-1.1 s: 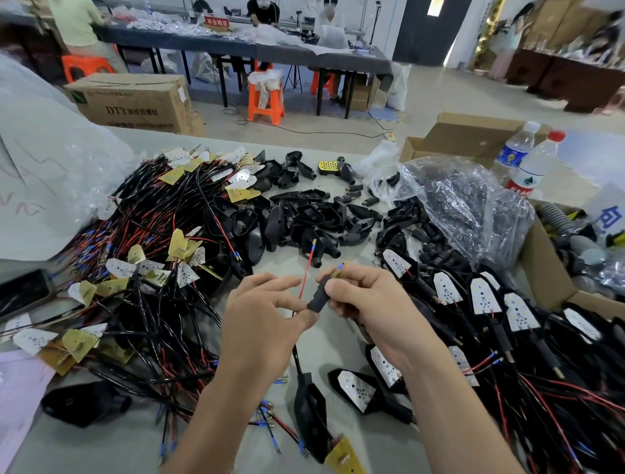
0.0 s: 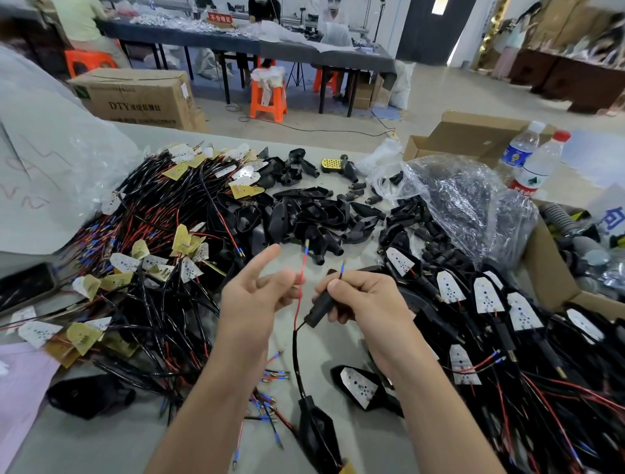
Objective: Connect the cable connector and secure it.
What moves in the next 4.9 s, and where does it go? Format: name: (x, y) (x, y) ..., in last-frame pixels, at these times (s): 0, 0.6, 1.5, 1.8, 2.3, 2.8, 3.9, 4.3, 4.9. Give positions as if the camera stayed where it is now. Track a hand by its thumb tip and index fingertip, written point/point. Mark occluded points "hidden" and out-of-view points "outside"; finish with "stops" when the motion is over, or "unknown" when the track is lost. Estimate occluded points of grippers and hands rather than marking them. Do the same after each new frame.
black tubular connector stem: (320, 307) (334, 296) (340, 288) (334, 291) (335, 296) (332, 300) (339, 301) (333, 307) (338, 346)
black lamp housing with LED board and cable: (318, 433) (323, 437) (335, 435) (335, 437) (334, 434) (333, 435) (331, 444) (326, 450) (319, 408)
left hand: (288, 272)/(283, 248) (289, 269)/(311, 281) (303, 296)/(308, 306) (315, 298)/(321, 297) (317, 298)/(319, 299) (318, 306)/(310, 300) (328, 314)/(344, 324) (336, 307)/(352, 309) (336, 346)/(354, 351)
right hand: (331, 286)/(316, 292) (349, 281)/(333, 278) (357, 278)/(342, 274) (351, 279)/(335, 277) (352, 286)/(340, 277) (348, 290)/(352, 289) (348, 251)/(348, 254) (336, 249)/(337, 252) (403, 208)/(407, 209)

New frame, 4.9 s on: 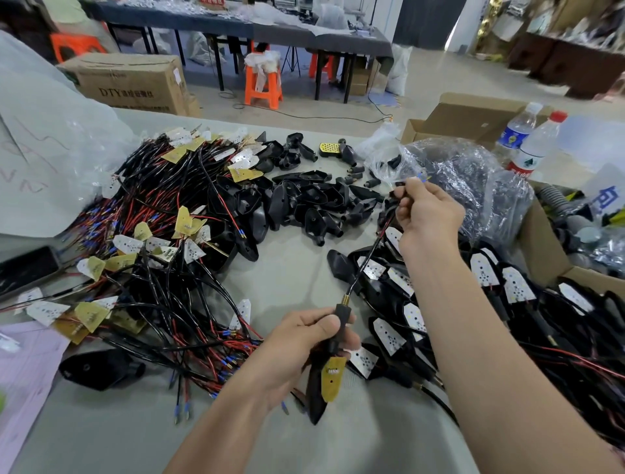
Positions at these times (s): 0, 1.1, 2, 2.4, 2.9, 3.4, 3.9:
black tubular connector stem: (341, 319) (328, 305) (333, 312) (332, 313) (350, 306) (343, 313) (415, 318)
black lamp housing with LED board and cable: (323, 376) (304, 326) (308, 328) (310, 330) (319, 318) (309, 318) (372, 311)
left hand: (339, 318)/(356, 322) (318, 348)/(328, 304) (323, 349)/(335, 310) (318, 342)/(319, 297) (317, 308)/(313, 310) (297, 310)/(281, 296) (366, 307)/(382, 303)
right hand: (403, 186)/(407, 186) (327, 290)/(336, 288) (335, 293)/(349, 313) (322, 283)/(348, 313) (348, 282)/(359, 315) (348, 287)/(359, 323) (422, 290)/(431, 333)

